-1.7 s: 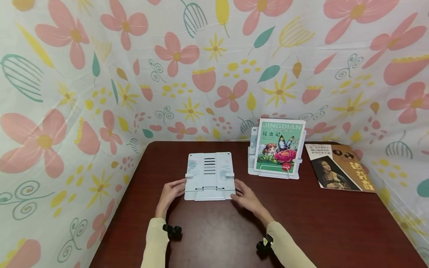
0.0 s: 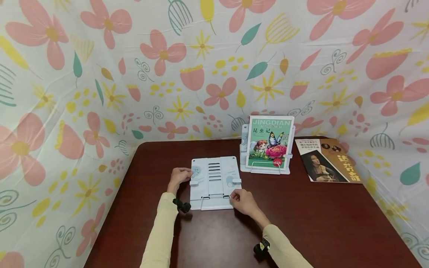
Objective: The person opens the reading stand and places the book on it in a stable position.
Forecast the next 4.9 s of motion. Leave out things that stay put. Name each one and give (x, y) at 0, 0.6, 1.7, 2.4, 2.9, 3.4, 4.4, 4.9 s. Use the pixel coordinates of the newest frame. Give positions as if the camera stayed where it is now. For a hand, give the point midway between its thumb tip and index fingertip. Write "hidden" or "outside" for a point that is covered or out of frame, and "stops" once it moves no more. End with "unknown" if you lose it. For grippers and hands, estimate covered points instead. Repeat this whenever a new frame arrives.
pale blue folding reading stand: (215, 182) (215, 182) (215, 180) (214, 180) (215, 183) (215, 187) (213, 192) (210, 193)
left hand: (199, 171) (199, 171) (196, 165) (192, 156) (191, 163) (189, 171) (187, 181) (182, 170)
right hand: (238, 200) (238, 203) (246, 170) (249, 156) (250, 159) (252, 167) (253, 186) (239, 195)

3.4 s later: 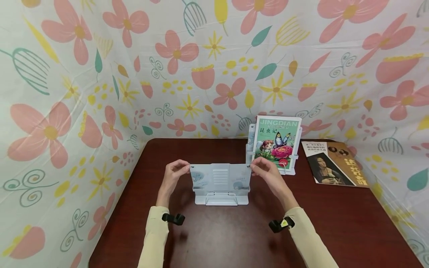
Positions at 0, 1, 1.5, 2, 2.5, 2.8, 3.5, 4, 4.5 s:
left hand: (197, 166) (194, 175) (189, 166) (193, 157) (207, 151) (211, 151) (211, 150) (211, 151) (217, 151)
right hand: (258, 165) (258, 183) (244, 191) (232, 195) (221, 194) (216, 191) (244, 184) (248, 191) (248, 192)

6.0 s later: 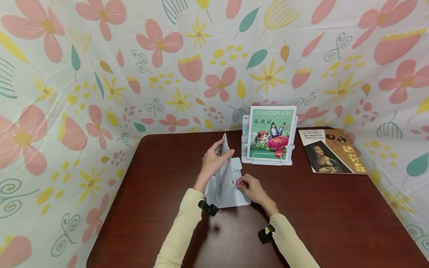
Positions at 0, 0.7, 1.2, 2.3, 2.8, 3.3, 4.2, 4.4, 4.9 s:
pale blue folding reading stand: (223, 178) (224, 177) (223, 176) (223, 175) (220, 175) (214, 173) (211, 165) stops
left hand: (236, 144) (238, 144) (227, 142) (218, 151) (208, 155) (199, 162) (193, 170) (193, 169) (215, 155)
right hand: (244, 186) (245, 185) (242, 188) (234, 192) (239, 189) (243, 182) (243, 158) (244, 157) (287, 151)

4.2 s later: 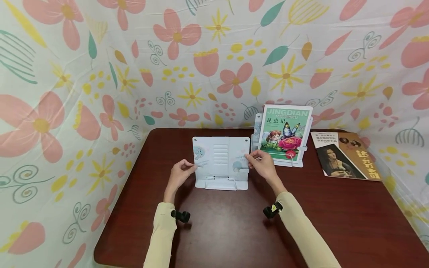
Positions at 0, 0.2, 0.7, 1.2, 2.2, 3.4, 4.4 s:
brown and white book with portrait cover: (345, 156) (345, 156) (345, 156) (345, 156) (344, 162) (336, 177) hidden
left hand: (202, 167) (203, 166) (228, 153) (309, 184) (321, 175) (318, 178) unknown
right hand: (254, 157) (255, 156) (300, 153) (388, 180) (368, 190) (369, 204) unknown

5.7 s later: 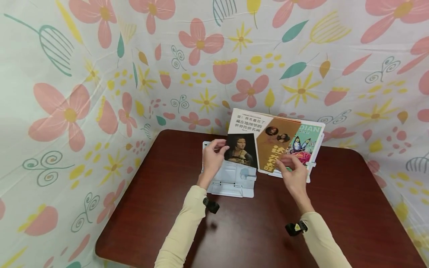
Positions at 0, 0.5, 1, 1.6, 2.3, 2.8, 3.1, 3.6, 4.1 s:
pale blue folding reading stand: (229, 170) (229, 170) (229, 170) (229, 170) (229, 168) (229, 164) (230, 160) (230, 153) hidden
brown and white book with portrait cover: (259, 144) (237, 138) (233, 148) (230, 158) (229, 162) (229, 160) (230, 155) (231, 148) hidden
left hand: (235, 144) (218, 144) (214, 154) (212, 164) (206, 174) (209, 177) (210, 172) (213, 162) unknown
right hand: (286, 159) (267, 153) (262, 161) (259, 171) (262, 184) (259, 184) (258, 179) (257, 171) unknown

